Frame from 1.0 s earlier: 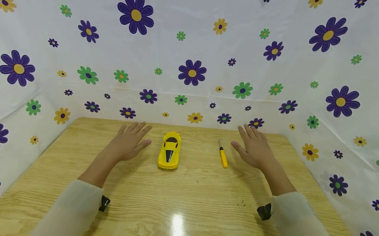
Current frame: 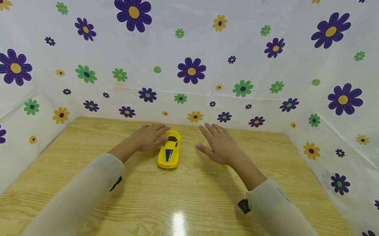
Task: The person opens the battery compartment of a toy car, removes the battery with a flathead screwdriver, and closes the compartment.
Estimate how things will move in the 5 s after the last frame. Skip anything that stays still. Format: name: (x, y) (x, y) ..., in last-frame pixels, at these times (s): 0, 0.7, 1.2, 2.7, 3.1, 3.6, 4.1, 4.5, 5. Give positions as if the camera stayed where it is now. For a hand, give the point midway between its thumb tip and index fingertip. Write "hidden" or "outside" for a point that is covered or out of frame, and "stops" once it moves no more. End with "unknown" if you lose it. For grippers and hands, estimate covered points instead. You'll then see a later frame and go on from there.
yellow toy car: (169, 149) (169, 150) (169, 150) (175, 153) (175, 154) (172, 152) (173, 153) (176, 154) (179, 152)
left hand: (171, 133) (175, 138) (174, 138) (173, 143) (172, 144) (172, 144) (172, 149) (172, 151) (170, 155)
right hand: (199, 135) (175, 159) (170, 163) (182, 166) (184, 166) (177, 160) (180, 160) (185, 157) (191, 153)

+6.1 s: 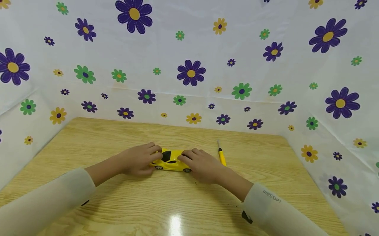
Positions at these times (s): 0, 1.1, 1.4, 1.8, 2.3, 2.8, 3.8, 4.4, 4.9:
left hand: (161, 162) (156, 167) (155, 163) (156, 158) (158, 151) (158, 150) (158, 148) (160, 145) (159, 145)
right hand: (184, 162) (185, 169) (188, 165) (191, 160) (193, 155) (193, 153) (193, 151) stops

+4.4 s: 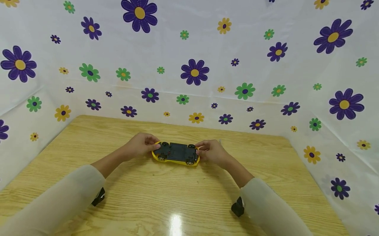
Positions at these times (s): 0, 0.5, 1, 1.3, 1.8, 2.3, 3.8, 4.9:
left hand: (162, 144) (162, 143) (161, 143) (161, 143) (161, 141) (164, 138) (167, 151) (172, 147)
right hand: (196, 149) (197, 149) (198, 149) (198, 150) (197, 152) (195, 157) (193, 161) (190, 167)

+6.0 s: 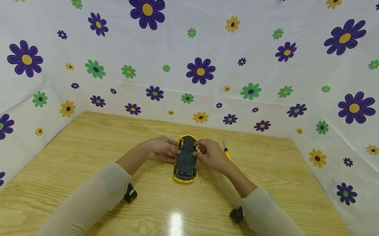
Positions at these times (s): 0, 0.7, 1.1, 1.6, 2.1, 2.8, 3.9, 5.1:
black battery cover: (186, 157) (186, 157) (186, 158) (187, 158) (187, 159) (187, 159) (187, 156) (208, 143)
right hand: (194, 149) (193, 150) (192, 152) (193, 153) (193, 153) (193, 154) (193, 150) (215, 138)

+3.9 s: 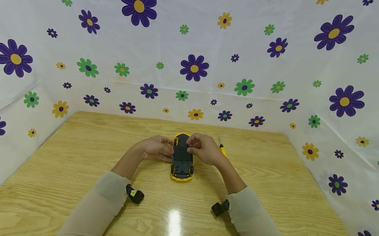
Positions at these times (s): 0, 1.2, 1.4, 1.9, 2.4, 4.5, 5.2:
black battery cover: (182, 153) (203, 140) (204, 143) stops
right hand: (188, 147) (210, 134) (210, 138) (209, 141) (210, 138) (223, 142) (222, 144)

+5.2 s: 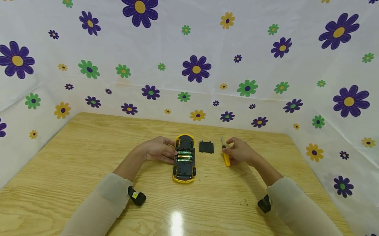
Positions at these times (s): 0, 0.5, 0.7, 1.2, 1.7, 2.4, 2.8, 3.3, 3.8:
yellow-handled screwdriver: (226, 153) (226, 153) (225, 153) (226, 153) (224, 143) (218, 147) (213, 145) (209, 147) (207, 149)
right hand: (224, 146) (223, 148) (222, 148) (223, 149) (224, 143) (216, 148) (212, 146) (210, 148) (209, 148)

